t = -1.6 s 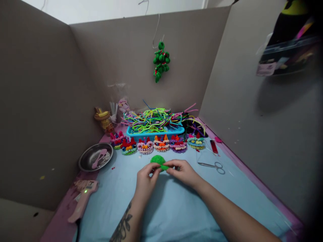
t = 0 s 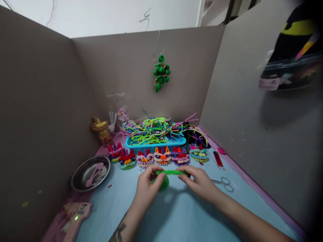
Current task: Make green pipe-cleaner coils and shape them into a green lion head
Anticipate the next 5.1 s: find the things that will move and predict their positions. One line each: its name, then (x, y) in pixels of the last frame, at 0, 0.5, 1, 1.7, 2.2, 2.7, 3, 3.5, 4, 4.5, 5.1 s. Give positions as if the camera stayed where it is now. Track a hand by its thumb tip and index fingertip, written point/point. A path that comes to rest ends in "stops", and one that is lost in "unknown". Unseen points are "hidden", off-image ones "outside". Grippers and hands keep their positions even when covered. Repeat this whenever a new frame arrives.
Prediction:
green pipe-cleaner dome: (161, 182) (161, 178) (156, 180) stops
long green pipe-cleaner coil: (171, 173) (176, 168) (169, 177) stops
green pipe cleaner: hidden hidden hidden (155, 122) (165, 106) (175, 111) (177, 148) (209, 169) (171, 192) (122, 222) (156, 173)
thin pale stick: (199, 180) (199, 180) (199, 180) (199, 180) (199, 180) (199, 180) (199, 180) (199, 180) (199, 180) (203, 173) (154, 162)
left hand: (163, 176)/(162, 170) (159, 186)/(164, 168) (157, 186)/(157, 166) (146, 165)/(147, 162) (146, 165)/(148, 162) (146, 165)/(148, 163) (146, 165)/(148, 162) (179, 173)/(178, 166) unknown
right hand: (179, 175)/(175, 174) (181, 166)/(180, 169) (176, 156)/(172, 154) (154, 125)/(154, 126) (166, 98)/(163, 102) (178, 99)/(176, 101) (179, 148)/(176, 150) (186, 169)/(179, 169) (203, 161)/(202, 160) (200, 170)/(196, 165) (159, 167)/(161, 166)

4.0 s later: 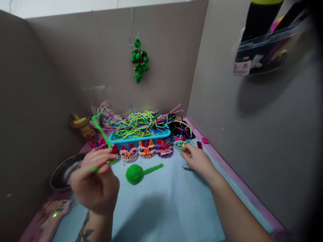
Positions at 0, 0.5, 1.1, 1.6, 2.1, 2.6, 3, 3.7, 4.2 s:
green pipe cleaner: (146, 185) (96, 217) (131, 168) (132, 167) (134, 166) (132, 167) (126, 195) (124, 205) (127, 199)
thin pale stick: (188, 183) (180, 163) (128, 158) (127, 161) (122, 159) (120, 161) (115, 160) (117, 155) (123, 153)
right hand: (182, 152)/(182, 152) (180, 161)/(177, 156) (134, 162)/(137, 161) (134, 165)/(136, 162) (133, 166)/(138, 163) (136, 163)/(130, 166) (136, 165)/(126, 166) (131, 163)/(130, 161) (136, 157)/(137, 159)

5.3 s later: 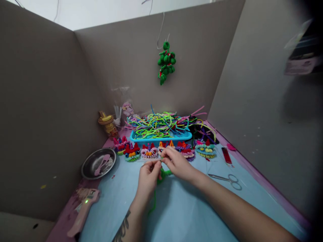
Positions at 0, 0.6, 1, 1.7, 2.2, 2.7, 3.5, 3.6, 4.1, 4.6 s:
green pipe cleaner: (155, 195) (156, 194) (154, 196) (160, 161) (158, 161) (161, 158) (158, 162) (158, 162) (159, 160) (160, 159)
left hand: (162, 161)/(163, 164) (158, 160)/(159, 161) (157, 161)/(158, 159) (161, 162)/(161, 163) (156, 160)/(158, 160) (159, 162)/(159, 160) (156, 159)/(157, 167) (155, 159)/(157, 163) (157, 161)/(158, 158) (159, 161)/(159, 162)

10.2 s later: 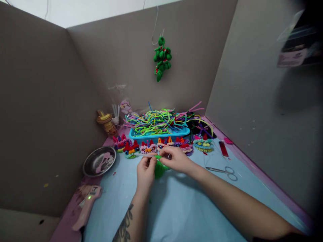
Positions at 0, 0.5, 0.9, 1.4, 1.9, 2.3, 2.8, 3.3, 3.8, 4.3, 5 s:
green pipe cleaner: (158, 157) (159, 154) (155, 179) (156, 180) (157, 165) (159, 157) (156, 171) (159, 177) (159, 178) (158, 160) (158, 158)
right hand: (161, 159)/(159, 159) (161, 154)/(160, 155) (163, 154)/(161, 154) (163, 158)/(159, 155) (159, 159)/(163, 160) (158, 153)/(165, 160) (159, 153)/(163, 159) (162, 155)/(162, 156) (164, 157)/(163, 159) (160, 156)/(162, 160) (160, 156)/(160, 158)

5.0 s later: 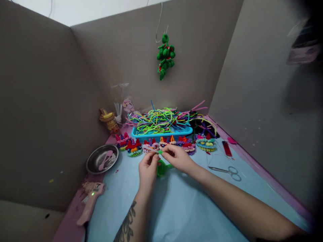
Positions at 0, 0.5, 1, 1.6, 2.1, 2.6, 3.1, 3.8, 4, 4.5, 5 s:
green pipe cleaner: (160, 156) (159, 164) (161, 157) (160, 154) (161, 155) (160, 156) (159, 157) (162, 151) (162, 151) (163, 153) (161, 155)

